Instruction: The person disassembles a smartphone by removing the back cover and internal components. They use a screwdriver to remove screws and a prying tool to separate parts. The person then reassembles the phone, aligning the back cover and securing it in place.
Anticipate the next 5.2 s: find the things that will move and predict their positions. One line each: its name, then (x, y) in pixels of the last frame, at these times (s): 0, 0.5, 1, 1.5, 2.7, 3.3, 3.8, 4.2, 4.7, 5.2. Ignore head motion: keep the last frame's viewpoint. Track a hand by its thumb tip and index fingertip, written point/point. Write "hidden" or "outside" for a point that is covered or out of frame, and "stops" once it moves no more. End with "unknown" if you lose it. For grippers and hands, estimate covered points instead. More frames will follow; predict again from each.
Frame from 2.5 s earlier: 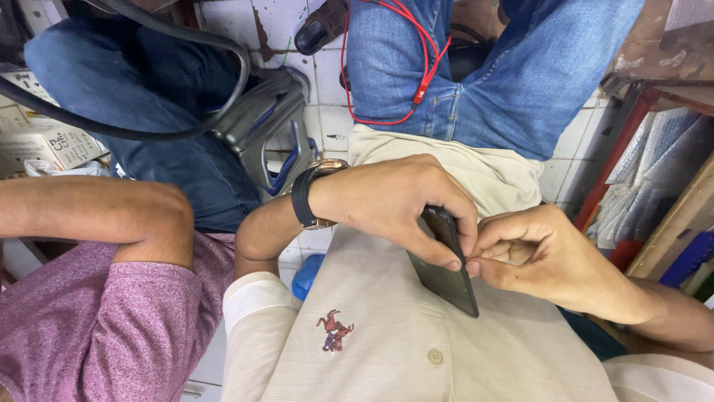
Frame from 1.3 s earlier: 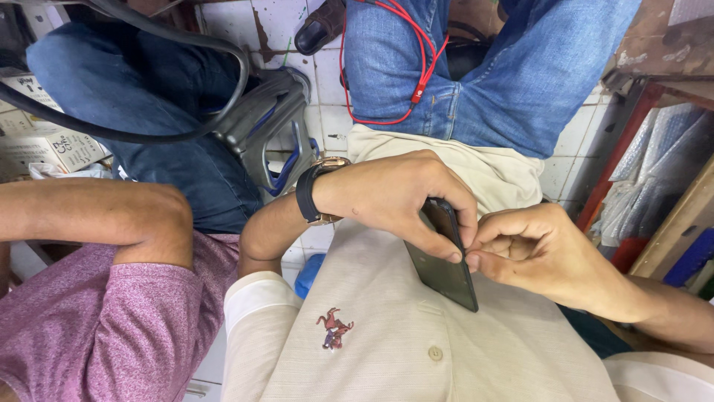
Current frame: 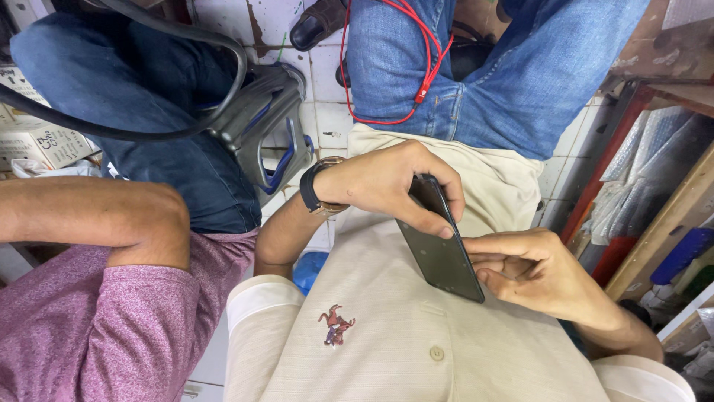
smartphone body with orange flex cable: (442, 246) (437, 246) (435, 245) (430, 235) (472, 153) (454, 178) (482, 175) (509, 164) (517, 156) (514, 159)
left hand: (443, 237)/(452, 219) (439, 239)/(448, 220) (439, 236)/(447, 219) (440, 223)/(448, 203) (444, 157)/(445, 140) (439, 172)/(442, 150) (467, 201)/(472, 166) (463, 217)/(476, 189) (463, 214)/(483, 184) (466, 210)/(478, 190)
right hand: (485, 276)/(458, 241) (482, 280)/(455, 241) (478, 273)/(452, 241) (475, 277)/(451, 230) (437, 189)/(497, 116) (427, 217)/(473, 144) (470, 191)/(490, 156) (499, 165)/(511, 140) (516, 162)/(509, 143) (507, 163)/(508, 143)

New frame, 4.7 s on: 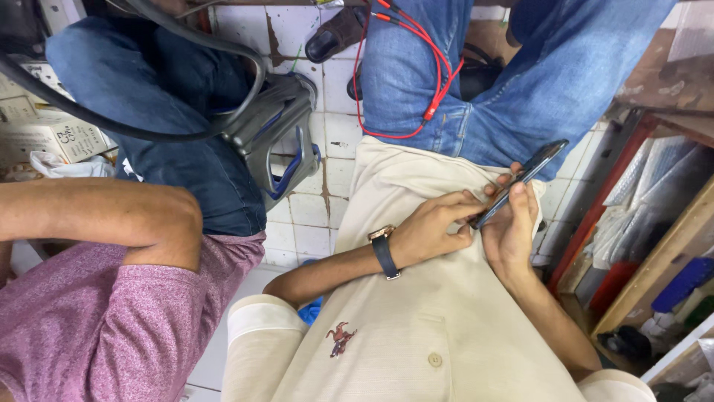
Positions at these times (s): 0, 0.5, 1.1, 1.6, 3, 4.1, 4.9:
smartphone body with orange flex cable: (520, 182) (517, 184) (520, 183) (518, 184) (549, 158) (541, 175) (547, 182)
left hand: (465, 234)/(486, 206) (469, 231)/(480, 212) (468, 231)/(483, 211) (468, 233)/(484, 211) (459, 234)/(484, 207) (455, 233)/(473, 229) (447, 256)/(469, 248)
right hand: (518, 187)/(513, 169) (510, 188)/(512, 169) (513, 187)/(514, 167) (515, 184)/(515, 164) (544, 180)/(532, 123) (610, 170)/(510, 126) (613, 197)/(504, 126)

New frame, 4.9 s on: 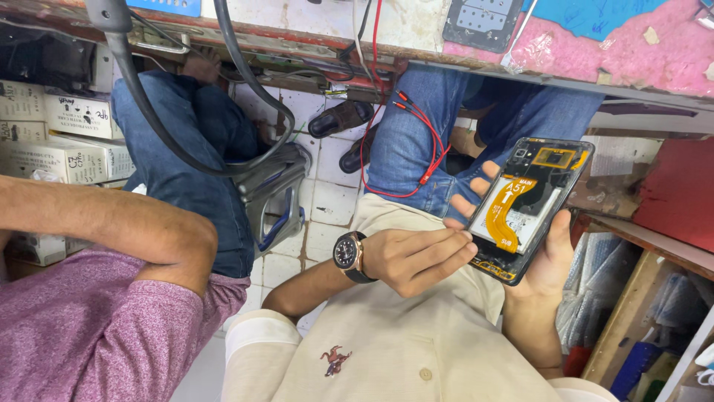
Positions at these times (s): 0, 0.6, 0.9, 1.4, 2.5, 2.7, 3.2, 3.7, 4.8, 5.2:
smartphone body with orange flex cable: (527, 208) (488, 212) (452, 223) (434, 213) (434, 223) (434, 222) (430, 229) (434, 237) (441, 238) (446, 240)
left hand: (451, 257)/(471, 247) (417, 207)/(449, 169) (425, 231)/(472, 185) (443, 219)/(426, 168) (445, 228)/(412, 171) (446, 229)/(411, 170) (446, 239)/(427, 174) (440, 225)/(436, 188) (451, 252)/(447, 186) (456, 263)/(457, 192)
right hand: (574, 214)/(493, 168) (531, 226)/(487, 195) (477, 223)/(444, 226) (438, 272)/(446, 220) (448, 280)/(445, 227) (451, 280)/(448, 228) (442, 281)/(446, 239) (444, 269)/(446, 241) (454, 256)/(460, 232) (464, 235)/(463, 193)

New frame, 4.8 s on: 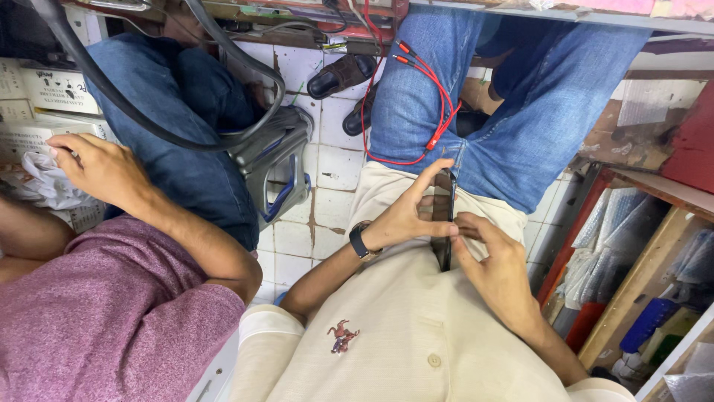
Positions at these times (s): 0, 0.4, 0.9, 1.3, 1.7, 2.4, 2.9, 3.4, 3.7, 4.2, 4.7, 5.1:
smartphone body with orange flex cable: (444, 218) (449, 221) (448, 220) (447, 221) (447, 224) (446, 223) (447, 222) (451, 228) (458, 214) (441, 222) (441, 225) (432, 238)
black phone midframe: hidden hidden hidden hidden hidden hidden hidden hidden hidden (451, 225) (452, 227) (443, 239)
left hand: (454, 234)/(451, 161) (460, 245)/(462, 167) (460, 240)/(459, 168) (462, 238)/(456, 170) (462, 239)/(455, 171) (461, 237)/(456, 171) (464, 237)/(457, 172) (467, 240)/(458, 172) (470, 236)/(458, 150) (449, 238)/(455, 155) (446, 237)/(457, 159) (431, 253)/(467, 164)
right hand: (459, 237)/(465, 211) (468, 215)/(468, 170) (464, 211)/(463, 174) (466, 212)/(460, 175) (465, 198)/(458, 174) (462, 214)/(458, 176) (467, 198)/(461, 174) (474, 192)/(467, 179) (482, 188)/(476, 161) (458, 206)/(457, 166) (458, 206)/(458, 167) (467, 218)/(473, 190)

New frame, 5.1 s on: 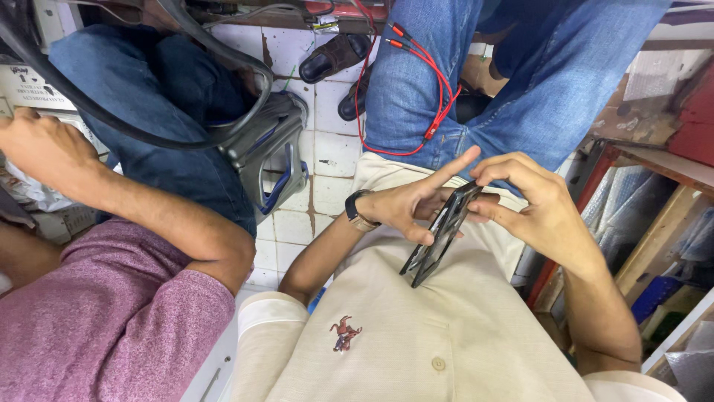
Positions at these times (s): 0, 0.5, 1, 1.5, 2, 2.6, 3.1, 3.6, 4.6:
smartphone body with orange flex cable: (435, 231) (437, 239) (434, 225) (441, 211) (425, 233) (411, 270) (405, 300) (403, 309) (400, 273)
black phone midframe: (447, 232) (452, 239) (450, 226) (467, 212) (492, 217) (499, 256) (501, 281) (496, 288) (476, 285)
left hand: (434, 247)/(471, 151) (433, 254)/(479, 159) (431, 236)/(472, 152) (444, 225)/(441, 139) (420, 256)/(427, 149) (396, 314)/(420, 187) (380, 362)/(415, 230) (377, 372)/(414, 238) (386, 338)/(395, 204)
right hand: (472, 210)/(479, 180) (470, 223)/(476, 193) (472, 208)/(489, 171) (463, 229)/(479, 173) (515, 228)/(518, 181) (540, 263)/(529, 229) (545, 282)/(535, 253) (541, 281)/(537, 247) (532, 300)/(512, 263)

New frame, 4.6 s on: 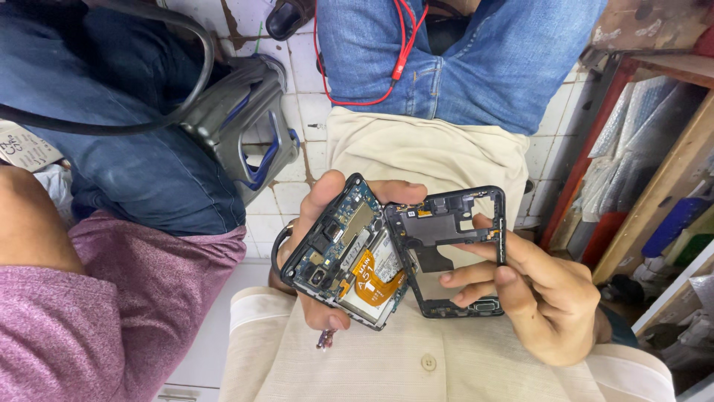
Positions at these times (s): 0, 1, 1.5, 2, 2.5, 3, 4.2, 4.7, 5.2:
smartphone body with orange flex cable: (347, 254) (353, 260) (360, 250) (365, 247) (382, 146) outside outside stops
black phone midframe: (450, 252) (448, 258) (452, 250) (458, 250) (514, 216) (507, 183) outside outside outside
left hand: (342, 323)/(330, 178) (342, 335)/(338, 189) (351, 317)/(349, 174) (355, 315)/(359, 172) (344, 133)/(417, 71) outside outside outside outside
right hand: (510, 261)/(486, 223) (489, 261)/(491, 217) (509, 258)/(501, 231) (515, 259)/(505, 242) (554, 223)/(547, 205) (549, 189)/(542, 171) outside outside outside

